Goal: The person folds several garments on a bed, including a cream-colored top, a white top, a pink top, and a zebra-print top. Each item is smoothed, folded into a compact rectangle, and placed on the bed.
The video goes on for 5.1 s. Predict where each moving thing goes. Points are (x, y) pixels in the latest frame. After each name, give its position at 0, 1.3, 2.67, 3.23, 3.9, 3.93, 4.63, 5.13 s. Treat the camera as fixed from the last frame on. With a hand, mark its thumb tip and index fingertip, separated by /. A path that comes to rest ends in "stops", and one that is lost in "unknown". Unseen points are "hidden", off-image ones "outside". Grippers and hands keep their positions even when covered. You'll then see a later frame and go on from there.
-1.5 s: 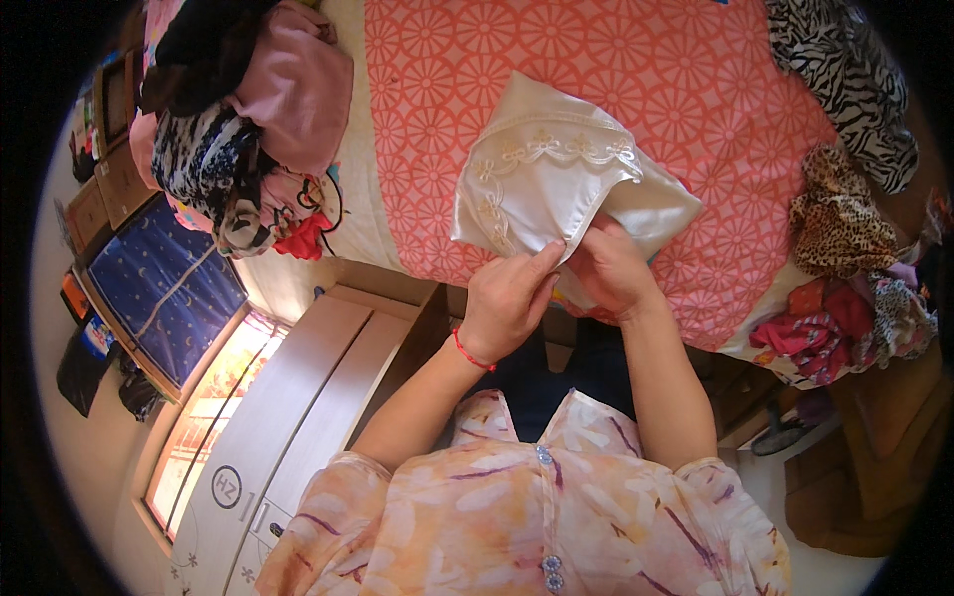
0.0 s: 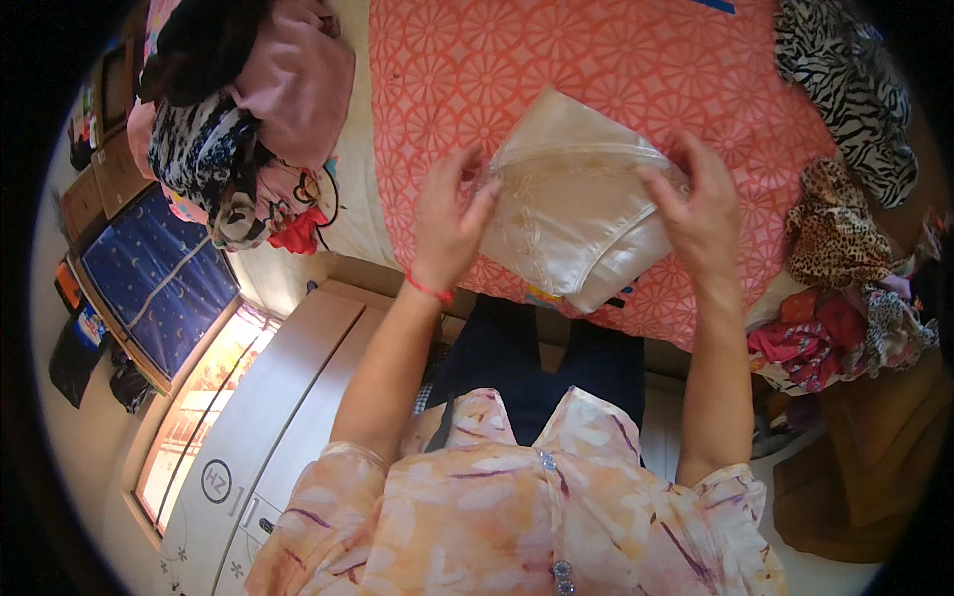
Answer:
cream satin embroidered top: (574, 201) (543, 170) hidden outside outside stops
bunch of spotted patterned clothes: (893, 328) (893, 328) (893, 328) (893, 328) (881, 249) (880, 234) (706, 306) (782, 303)
left hand: (496, 187)/(484, 157) (445, 172)/(459, 170) unknown
right hand: (656, 170)/(680, 145) (631, 157)/(635, 137) unknown

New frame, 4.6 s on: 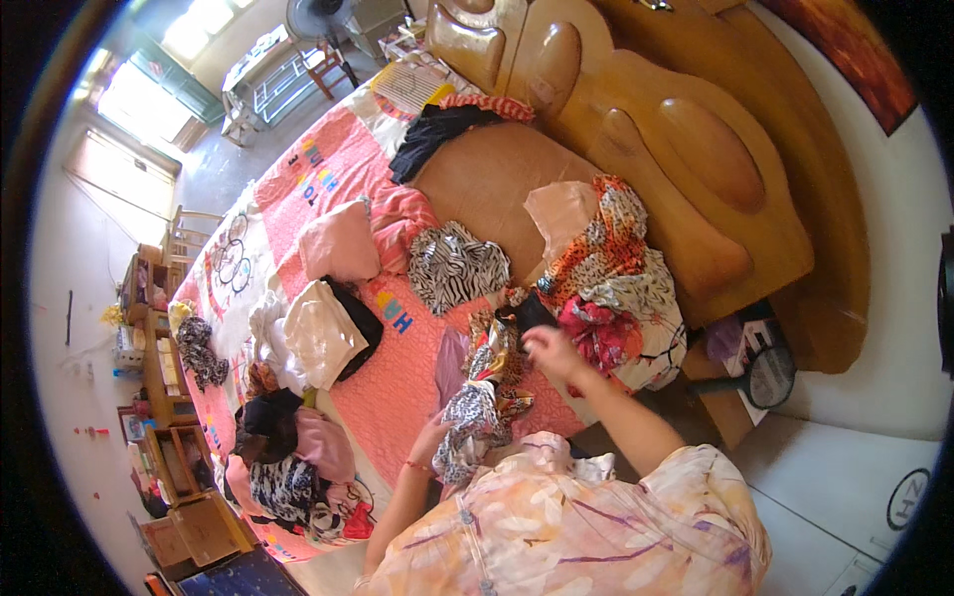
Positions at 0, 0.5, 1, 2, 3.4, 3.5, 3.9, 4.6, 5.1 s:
peach-pink satin top: (560, 213) (553, 216) (537, 181) (411, 406) (316, 557) (305, 570) (286, 561) (311, 552) (280, 542)
bunch of spotted patterned clothes: (480, 405) (530, 364) (530, 364) (530, 364) (530, 364) (543, 356) (556, 307) stops
lilac satin garment: (450, 365) (450, 365) (450, 365) (450, 365) (502, 361) (525, 325) (602, 221) stops
left hand: (464, 419)/(470, 403) (411, 464)/(403, 451) (417, 509)/(417, 509) (358, 390)/(362, 381) (320, 583)/(327, 573) (311, 579)/(317, 570) (349, 569)/(350, 559) (268, 530)/(269, 528) (238, 517)/(234, 510)
right hand: (524, 346)/(521, 342) (562, 210)/(567, 187) (559, 171)/(557, 167) (487, 336)/(480, 319) (520, 327)/(523, 324) (527, 298)/(533, 290) (435, 456)/(365, 416) (363, 427)/(347, 425) (374, 434)/(373, 429)

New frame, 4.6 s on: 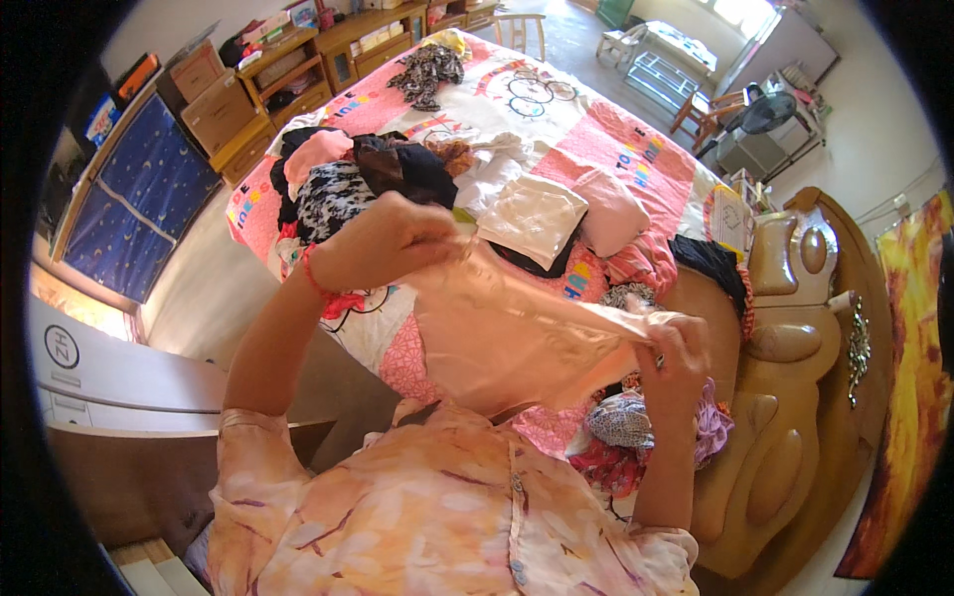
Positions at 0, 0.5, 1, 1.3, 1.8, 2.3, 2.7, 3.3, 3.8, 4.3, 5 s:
peach-pink satin top: (514, 340) (544, 303) (552, 387) (595, 291) (566, 411) (641, 478) (623, 412) (699, 347) (553, 303) (472, 325) (500, 322)
left hand: (460, 251)/(446, 246) (515, 223)/(516, 214) (471, 296)/(469, 274) (523, 119)/(537, 105) (493, 326)/(508, 326) (533, 426)/(547, 427) (512, 323)/(517, 322) (630, 195)/(635, 191) (468, 223)/(481, 222) (384, 257)/(389, 252) (438, 256)/(440, 237)
right hand: (639, 347)/(650, 337) (686, 375)/(699, 376) (643, 442)/(648, 437) (772, 372)/(774, 373) (670, 463)/(672, 455) (773, 483)/(771, 481) (768, 413)/(768, 412) (821, 387)/(820, 389) (490, 383)/(486, 378) (377, 378)/(373, 374) (577, 415)/(581, 416)

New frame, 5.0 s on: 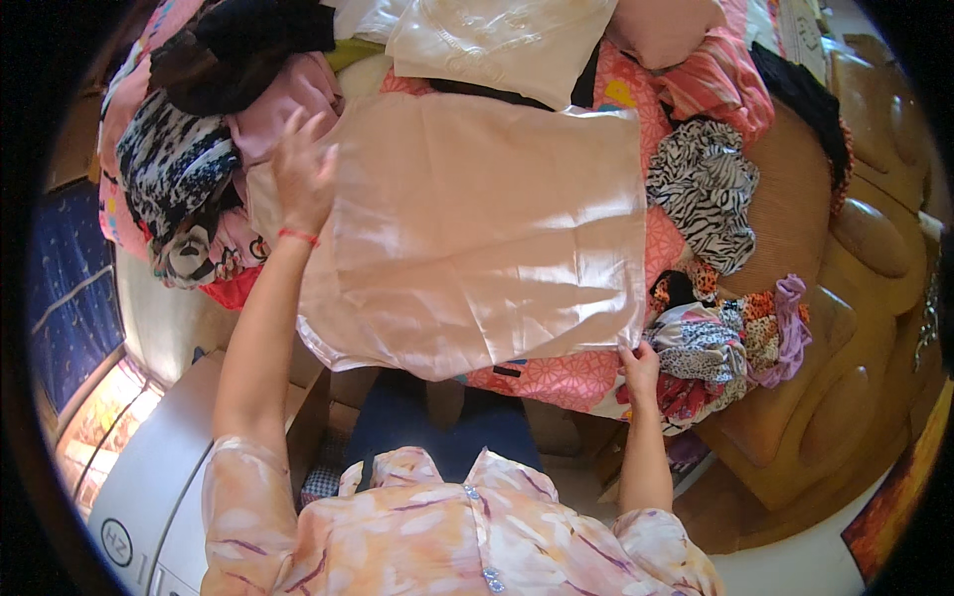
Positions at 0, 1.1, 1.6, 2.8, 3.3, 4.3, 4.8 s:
peach-pink satin top: (477, 231) (474, 220) (489, 267) (465, 281) (467, 254) (475, 254) (454, 262)
left hand: (329, 149)/(318, 116) (357, 135)/(358, 126) (418, 290)/(422, 280) (442, 370)/(447, 358) (390, 284)/(391, 284) (551, 289)/(556, 255) (549, 259)/(545, 219)
right hand: (624, 343)/(628, 337) (648, 118)/(649, 114) (649, 230)/(648, 222) (656, 313)/(654, 299) (655, 220)/(641, 218) (631, 209)/(642, 214) (620, 215)/(624, 207)

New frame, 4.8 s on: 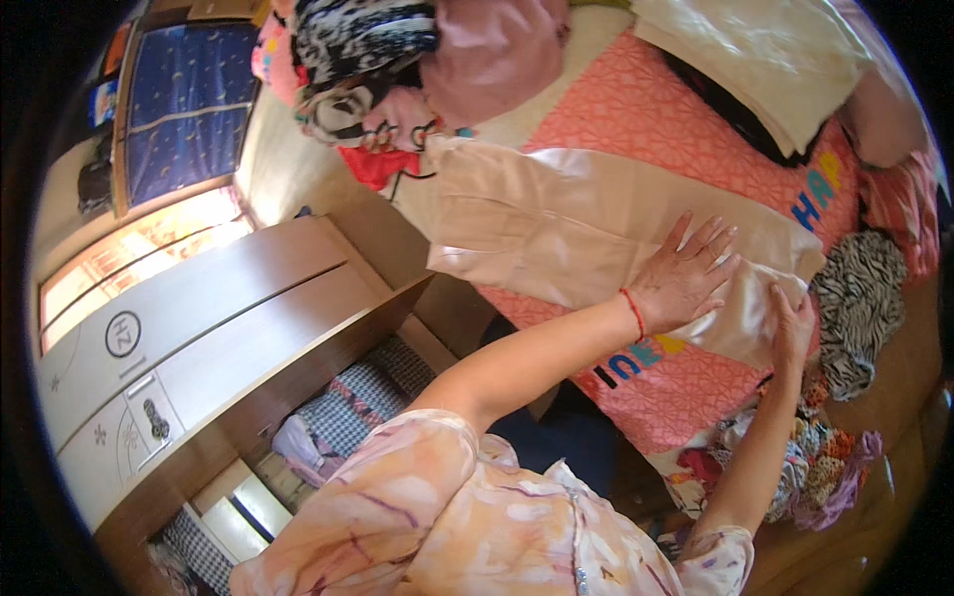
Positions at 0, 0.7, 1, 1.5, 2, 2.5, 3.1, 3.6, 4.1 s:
peach-pink satin top: (611, 246) (569, 230) (542, 226) (544, 220) (547, 216) (627, 245) (580, 233) (575, 233) (530, 226)
left hand: (707, 292)/(723, 251) (456, 211)/(455, 209) (437, 201)/(431, 198) (493, 249)/(487, 245) (593, 234)/(601, 220) (708, 244)/(708, 249) (547, 255)/(572, 261) (625, 262)/(619, 233) (454, 200)/(451, 195)
right hand: (780, 286)/(785, 280) (670, 277)/(690, 236) (618, 263)/(632, 221) (612, 252)/(622, 224) (601, 258)/(614, 221) (791, 322)/(791, 314) (664, 268)/(683, 241) (687, 277)/(699, 260) (598, 270)/(619, 231)

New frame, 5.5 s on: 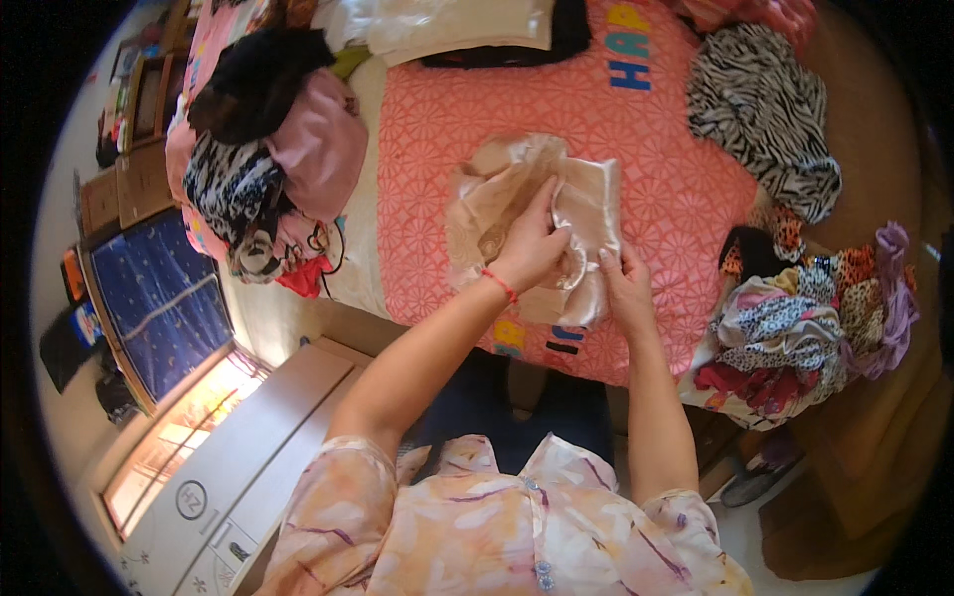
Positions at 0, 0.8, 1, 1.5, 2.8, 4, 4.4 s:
peach-pink satin top: (537, 226) (529, 228) (532, 229) (535, 225) (505, 225) (512, 211) (513, 210)
left hand: (568, 231)/(555, 179) (458, 179)/(468, 168) (457, 185)/(472, 171) (468, 184)/(467, 170) (440, 259)/(442, 252) (482, 252)/(478, 247) (490, 208)/(480, 190)
right hand: (602, 253)/(598, 236) (549, 295)/(549, 273) (569, 301)/(564, 290) (577, 307)/(582, 289) (513, 238)/(544, 195) (540, 227)/(542, 213) (521, 234)/(524, 226)

